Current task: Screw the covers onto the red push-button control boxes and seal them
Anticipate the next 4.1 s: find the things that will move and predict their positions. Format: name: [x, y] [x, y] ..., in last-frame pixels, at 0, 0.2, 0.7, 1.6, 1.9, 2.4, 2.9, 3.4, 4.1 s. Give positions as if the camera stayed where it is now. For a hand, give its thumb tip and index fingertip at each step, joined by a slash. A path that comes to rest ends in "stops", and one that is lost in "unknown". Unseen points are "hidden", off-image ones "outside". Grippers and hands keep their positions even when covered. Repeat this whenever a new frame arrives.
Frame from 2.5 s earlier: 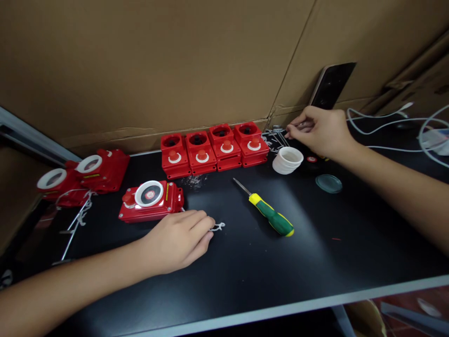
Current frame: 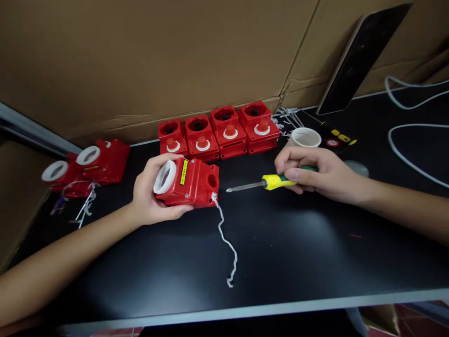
red push-button control box with white-ringed cover: [184, 183] [187, 183] [189, 185] [199, 190] [197, 185] [195, 184] [195, 183] [189, 171] [191, 178]
green and yellow screwdriver: [281, 181] [277, 187] [276, 187] [274, 195] [272, 194] [272, 189] [271, 191] [271, 173] [270, 171]
white string: [227, 241] [227, 242] [227, 241] [228, 242] [228, 242] [228, 242] [228, 242] [227, 226] [226, 227]
left hand: [190, 210]/[179, 159] [193, 212]/[181, 157] [193, 213]/[182, 158] [205, 207]/[202, 174] [203, 203]/[193, 167] [203, 201]/[194, 167] [202, 201]/[192, 167] [195, 187]/[178, 154] [200, 193]/[185, 161]
right hand: [276, 175]/[281, 178] [272, 185]/[280, 183] [270, 184]/[280, 183] [274, 204]/[269, 202] [271, 194]/[269, 203] [269, 197]/[264, 190] [268, 192]/[262, 190] [288, 154]/[270, 162] [282, 152]/[280, 160]

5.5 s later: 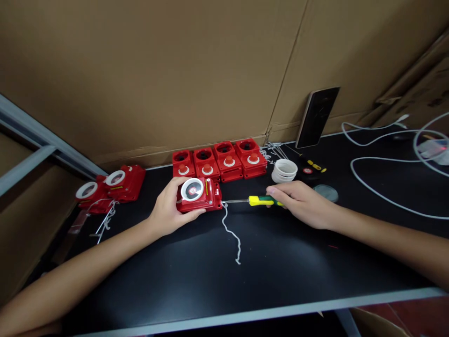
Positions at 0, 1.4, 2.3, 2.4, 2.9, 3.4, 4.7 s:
small metal screw: hidden hidden [223, 195] [223, 195] [226, 203] [228, 207] [229, 209]
left hand: [203, 207]/[191, 182] [205, 207]/[192, 179] [205, 204]/[188, 176] [205, 204]/[189, 176] [208, 210]/[196, 182] [209, 214]/[199, 186] [209, 216]/[201, 188]
right hand: [262, 188]/[279, 206] [262, 189]/[261, 183] [259, 196]/[257, 184] [258, 199]/[256, 184] [260, 197]/[257, 197] [258, 202]/[255, 201] [260, 211]/[255, 201]

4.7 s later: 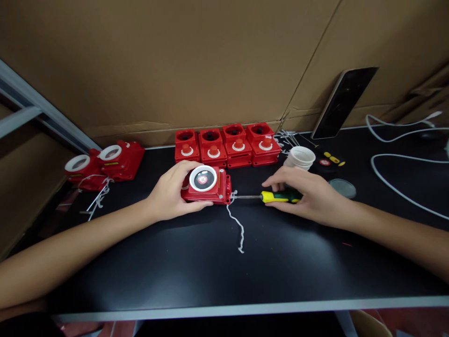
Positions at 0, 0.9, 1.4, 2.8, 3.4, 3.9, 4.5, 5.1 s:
green and yellow screwdriver: [275, 197] [274, 197] [275, 201] [270, 213] [267, 212] [284, 198] stops
white string: [237, 221] [237, 221] [237, 221] [240, 224] [239, 222] [238, 223] [228, 225] [231, 228]
small metal screw: [234, 197] [234, 197] [234, 198] hidden [221, 220] [226, 223] [226, 229] [231, 228]
left hand: [211, 202]/[204, 171] [211, 199]/[207, 171] [211, 200]/[206, 171] [215, 226]/[234, 226] [216, 218]/[218, 222] [223, 224]/[222, 225] [222, 231]/[223, 228] [222, 231]/[220, 230]
right hand: [268, 201]/[263, 189] [293, 199]/[291, 198] [288, 207]/[284, 200] [267, 218]/[268, 220] [269, 216]/[266, 212] [224, 228]/[228, 225] [229, 228]/[231, 229] [236, 230]/[234, 229]

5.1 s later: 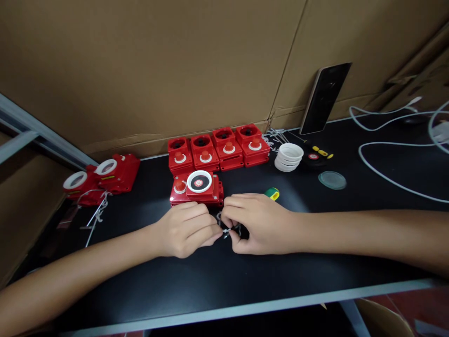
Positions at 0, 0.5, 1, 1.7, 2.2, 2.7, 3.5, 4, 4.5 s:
green and yellow screwdriver: [271, 195] [271, 195] [271, 195] [271, 195] [271, 195] [271, 195] [271, 195] [255, 214] [271, 157]
white string: [228, 230] [232, 219] [232, 219] [233, 220] [226, 221] [269, 110] [271, 137] hidden hidden
left hand: [220, 233]/[218, 233] [212, 225]/[214, 231] [211, 224]/[213, 230] [213, 233]/[221, 232] [205, 224]/[215, 231] [204, 223]/[216, 230] [201, 224]/[210, 231] [185, 192]/[186, 180] [192, 197]/[201, 187]
right hand: [233, 232]/[232, 231] [253, 213]/[256, 210] [290, 136]/[295, 136] [257, 210]/[257, 200] [238, 229]/[238, 233] [284, 104]/[268, 106] [287, 119]/[281, 120] [266, 212]/[265, 211] [273, 168]/[276, 158]

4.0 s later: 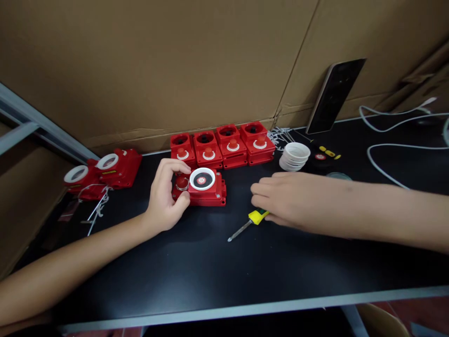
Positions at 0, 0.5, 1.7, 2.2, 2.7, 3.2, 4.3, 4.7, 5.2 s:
red push-button control box with white-ringed cover: [200, 187] [204, 189] [215, 205] stops
green and yellow screwdriver: [259, 214] [281, 156] [248, 161] [254, 166] [254, 165] [253, 164] [264, 161] [253, 172] [249, 158]
left hand: [187, 189]/[188, 177] [194, 195]/[203, 185] [205, 211]/[214, 199] stops
right hand: [268, 211]/[267, 211] [280, 168]/[284, 157] [218, 109]/[242, 136] [216, 100]/[242, 144] [217, 100]/[244, 137] [223, 99]/[250, 133] [220, 133]/[241, 149] [193, 88]/[240, 147] [191, 107]/[246, 139]

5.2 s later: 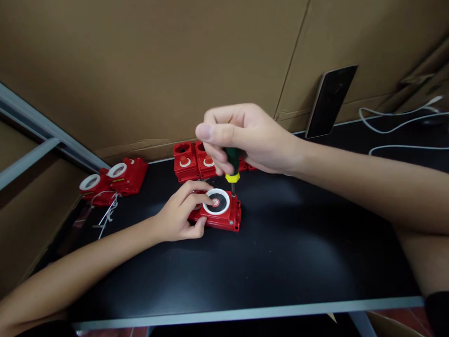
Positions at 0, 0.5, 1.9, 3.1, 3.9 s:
green and yellow screwdriver: [233, 167] [236, 178] [233, 161] [236, 163] [232, 162]
right hand: [184, 125]/[235, 148] [199, 127]/[265, 147] [211, 149]/[219, 139] [236, 150]/[223, 156] [221, 155]/[246, 147]

